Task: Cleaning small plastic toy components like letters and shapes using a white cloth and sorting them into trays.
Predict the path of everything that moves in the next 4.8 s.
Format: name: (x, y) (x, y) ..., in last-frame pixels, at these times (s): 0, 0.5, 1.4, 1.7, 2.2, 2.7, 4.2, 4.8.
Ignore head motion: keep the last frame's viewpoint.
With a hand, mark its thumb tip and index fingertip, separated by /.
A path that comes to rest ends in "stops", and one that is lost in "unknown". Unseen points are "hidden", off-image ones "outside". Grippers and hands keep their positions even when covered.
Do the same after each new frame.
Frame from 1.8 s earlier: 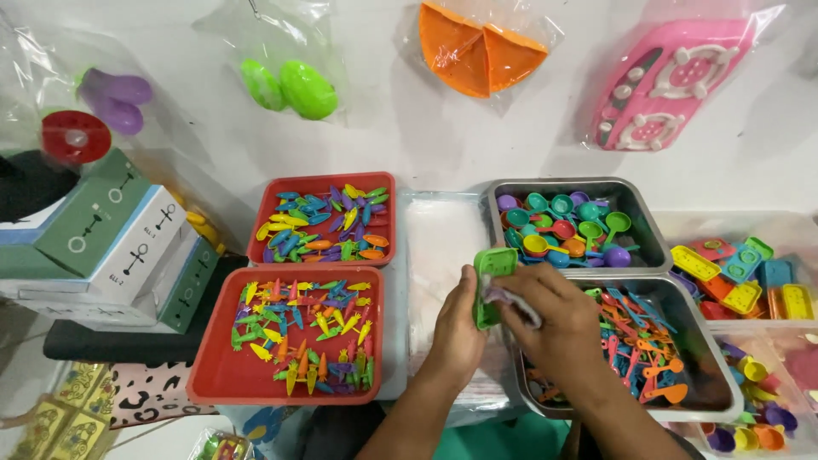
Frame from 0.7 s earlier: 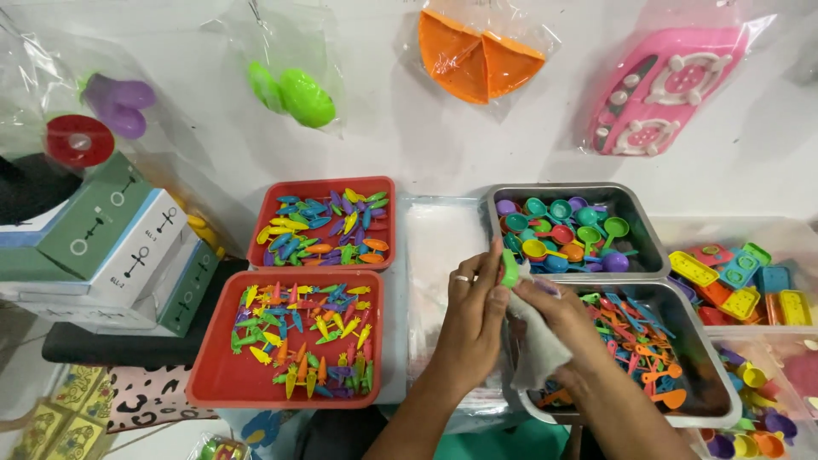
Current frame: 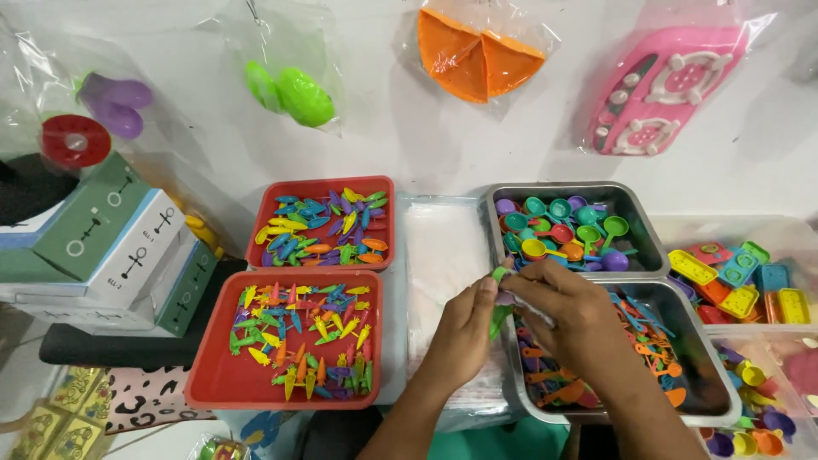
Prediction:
green toy stove: (498, 304) (489, 296) (483, 285) (490, 277) (473, 271) (478, 263) (461, 275) (475, 280)
white and purple cloth: (521, 302) (518, 294) (507, 297) (509, 309) (492, 322) (501, 324) (473, 304) (499, 309)
left hand: (489, 282)/(512, 265) (476, 278)/(501, 277) (458, 268)/(494, 252) (467, 272)/(503, 251) (449, 269)/(477, 234) (463, 277)/(482, 234) (434, 263)/(473, 235) (454, 272)/(469, 268)
right hand: (521, 309)/(504, 281) (519, 301)/(507, 277) (503, 302)/(493, 282) (497, 305)/(494, 282) (481, 326)/(474, 300) (491, 323)/(484, 307) (491, 319)/(472, 304) (497, 302)/(482, 295)

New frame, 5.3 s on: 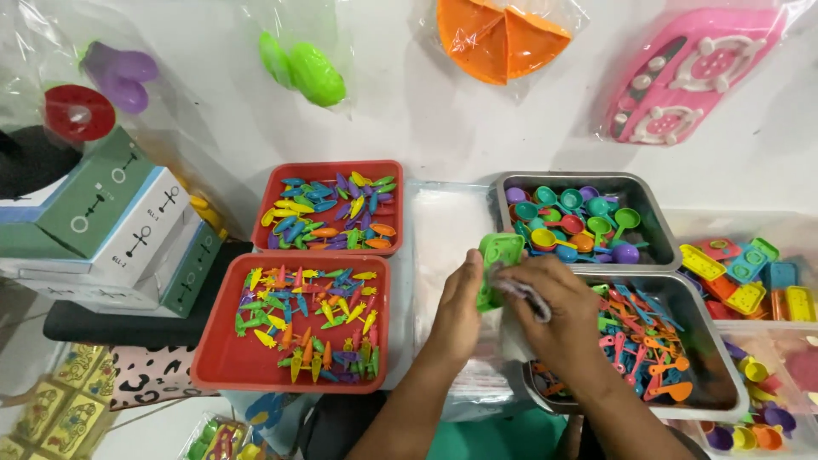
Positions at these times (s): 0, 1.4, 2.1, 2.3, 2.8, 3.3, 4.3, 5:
green toy stove: (496, 266) (499, 275) (508, 299) (518, 271) (532, 308) (499, 267) (458, 281) (461, 278)
white and purple cloth: (516, 304) (554, 292) (531, 297) (565, 302) (568, 274) (556, 312) (522, 307) (521, 332)
left hand: (476, 255)/(501, 248) (481, 255)/(482, 255) (498, 268)/(533, 278) (507, 271)/(532, 248) (554, 338)/(523, 240) (534, 289)/(483, 217) (450, 250)/(460, 244) (430, 246)/(460, 224)
right hand: (510, 282)/(495, 272) (539, 277)/(529, 264) (532, 280)/(513, 270) (553, 290)/(555, 264) (551, 275)/(550, 256) (544, 287)/(534, 279) (505, 312)/(500, 296) (494, 325)/(492, 305)

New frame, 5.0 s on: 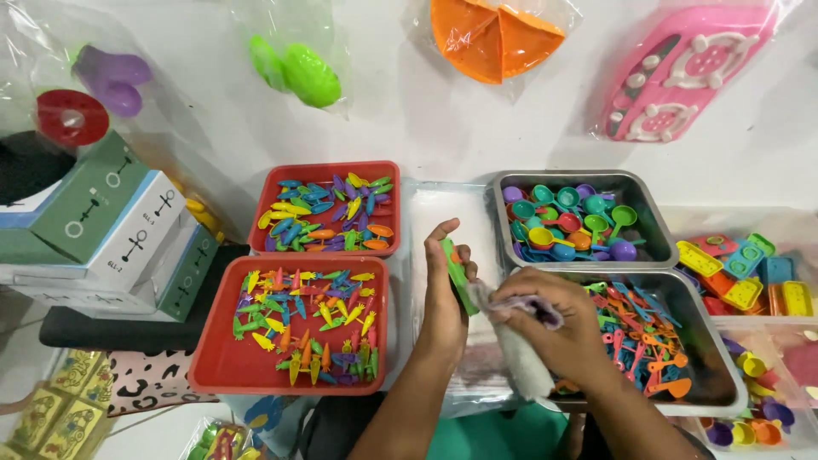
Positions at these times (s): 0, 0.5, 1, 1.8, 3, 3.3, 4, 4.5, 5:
green toy stove: (458, 276) (510, 316) (489, 310) (477, 285) (471, 280) (464, 272) (448, 265) stops
white and purple cloth: (518, 330) (538, 278) (521, 296) (517, 323) (510, 303) (561, 301) (559, 297) (525, 300) (502, 296)
left hand: (426, 244)/(456, 222) (503, 272)/(535, 269) (485, 256)/(516, 239) (457, 259)/(490, 219) (452, 251)/(487, 218) (486, 251)/(476, 220) (546, 281)/(526, 243) (519, 291)/(519, 279) (524, 310)/(510, 280)
right hand: (491, 323)/(488, 303) (529, 271)/(528, 252) (511, 291)/(509, 268) (496, 305)/(490, 288) (500, 304)/(493, 285) (541, 285)/(535, 267) (562, 274)/(555, 255) (536, 290)/(541, 247) (528, 292)/(515, 281)

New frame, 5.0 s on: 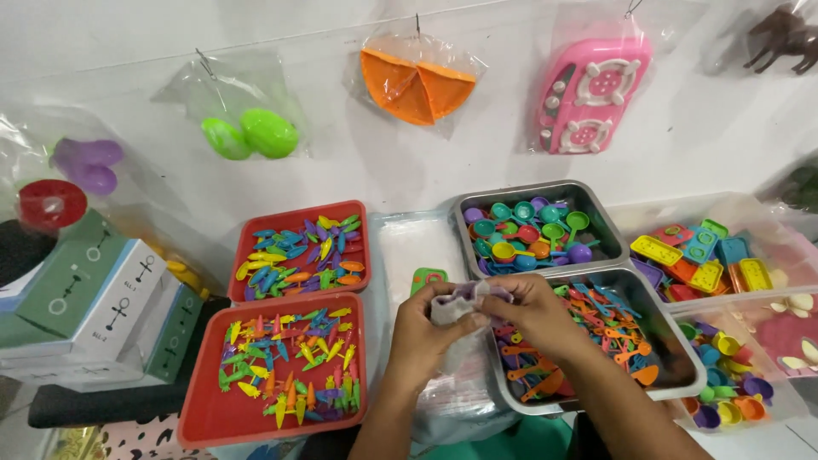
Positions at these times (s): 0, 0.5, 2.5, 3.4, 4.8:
white and purple cloth: (461, 312) (470, 310) (419, 294) (441, 305) (448, 283)
small green toy pot: hidden hidden hidden (457, 273) (476, 279)
left hand: (479, 322)/(467, 296) (466, 304)/(461, 291) (399, 300)/(411, 285) (439, 281)/(456, 298) (439, 291)/(452, 273)
right hand: (485, 304)/(472, 297) (484, 301)/(478, 285) (726, 372)/(736, 368) (462, 298)/(466, 253) (483, 289)/(474, 264)

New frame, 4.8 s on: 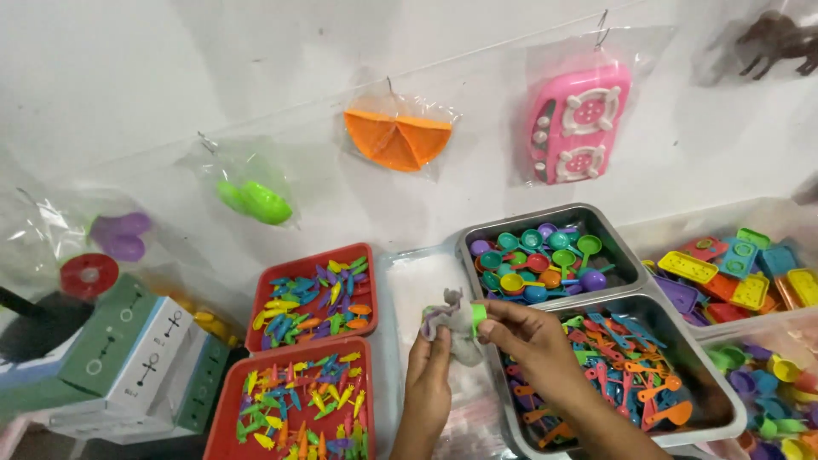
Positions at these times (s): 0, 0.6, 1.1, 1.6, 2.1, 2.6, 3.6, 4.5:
white and purple cloth: (451, 325) (447, 321) (448, 323) (450, 335) (458, 345) (462, 356) (466, 358) (458, 366)
small green toy pot: (478, 318) (469, 313) (462, 319) (465, 327) (463, 323) (471, 334) (460, 349) (466, 336)
left hand: (442, 333)/(455, 313) (432, 329)/(445, 315) (434, 330)/(456, 320) (450, 343)/(466, 349) (428, 342)/(455, 330) (452, 344)/(465, 319) (463, 365)/(453, 326) (434, 334)/(462, 366)
right hand: (485, 328)/(476, 303) (475, 335)/(470, 294) (464, 342)/(458, 301) (463, 349)/(475, 306) (470, 350)/(460, 309) (475, 361)/(462, 318) (469, 380)/(453, 335) (468, 364)/(456, 315)

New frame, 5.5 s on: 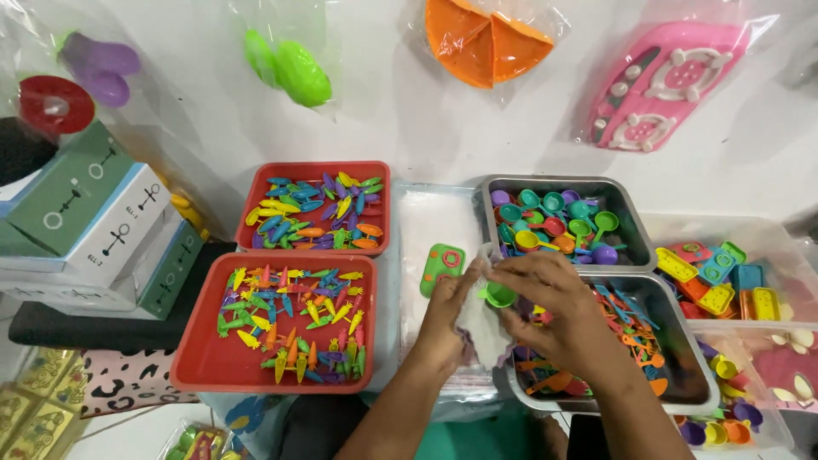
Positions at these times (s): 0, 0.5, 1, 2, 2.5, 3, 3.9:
white and purple cloth: (479, 314) (487, 303) (489, 298) (491, 292) (516, 299) (487, 311) (391, 246)
small green toy pot: (500, 293) (504, 280) (512, 273) (528, 265) (535, 264) (510, 277) (451, 251)
left hand: (476, 267)/(495, 286) (471, 261)/(491, 273) (473, 260)/(489, 277) (478, 268)/(492, 272) (506, 293)/(508, 259) (468, 275)/(464, 244) (365, 219)/(362, 214)
right hand: (505, 321)/(491, 270) (502, 306)/(503, 262) (504, 297)/(511, 257) (516, 289)/(539, 248) (530, 291)/(554, 252) (507, 301)/(528, 267) (443, 269)/(452, 258)

